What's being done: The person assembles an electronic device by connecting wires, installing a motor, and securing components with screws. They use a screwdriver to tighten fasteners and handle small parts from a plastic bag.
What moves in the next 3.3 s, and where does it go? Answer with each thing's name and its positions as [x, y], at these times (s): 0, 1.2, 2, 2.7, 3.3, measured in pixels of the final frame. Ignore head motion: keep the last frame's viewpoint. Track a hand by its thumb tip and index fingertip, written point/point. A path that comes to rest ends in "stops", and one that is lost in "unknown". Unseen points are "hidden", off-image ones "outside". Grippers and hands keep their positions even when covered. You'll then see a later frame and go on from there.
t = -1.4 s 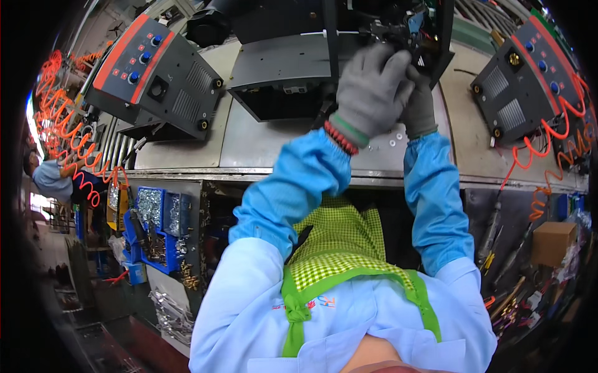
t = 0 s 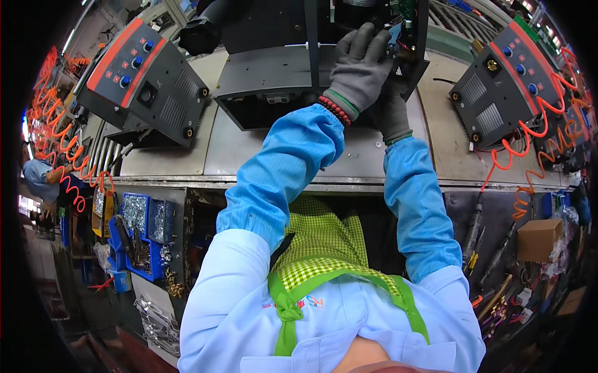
wire feed motor assembly: [374, 30] [369, 50] [364, 23] [367, 23] [374, 25]
left hand: [387, 66]/[390, 55] [351, 154]/[351, 150] [388, 66]/[389, 56] [390, 75]/[398, 59] [393, 77]/[400, 50]
right hand: [364, 92]/[368, 77] [366, 91]/[373, 79] [378, 90]/[371, 81] [379, 103]/[370, 94] [359, 99]/[369, 77]

